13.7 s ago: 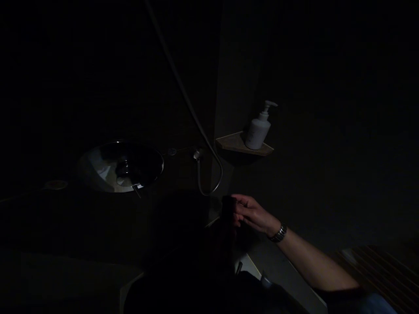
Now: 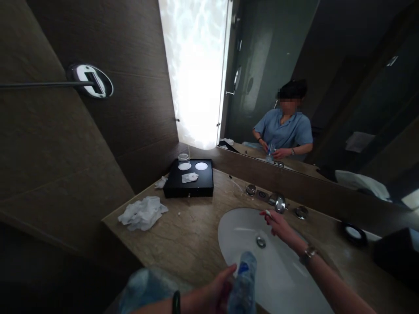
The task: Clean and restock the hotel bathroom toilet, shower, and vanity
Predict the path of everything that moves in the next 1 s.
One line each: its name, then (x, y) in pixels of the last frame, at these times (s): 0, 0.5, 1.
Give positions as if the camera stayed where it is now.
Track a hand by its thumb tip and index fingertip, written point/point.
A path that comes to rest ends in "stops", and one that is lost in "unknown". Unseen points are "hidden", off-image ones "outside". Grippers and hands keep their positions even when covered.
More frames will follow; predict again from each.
clear plastic trash bag with blue waste: (145, 292) outside outside
plastic water bottle with blue cap: (244, 283) (261, 248) (261, 248)
pale toothbrush: (236, 183) (237, 171) hidden
left hand: (238, 264)/(244, 289) outside outside
right hand: (263, 212)/(259, 213) (234, 176)/(235, 178) unknown

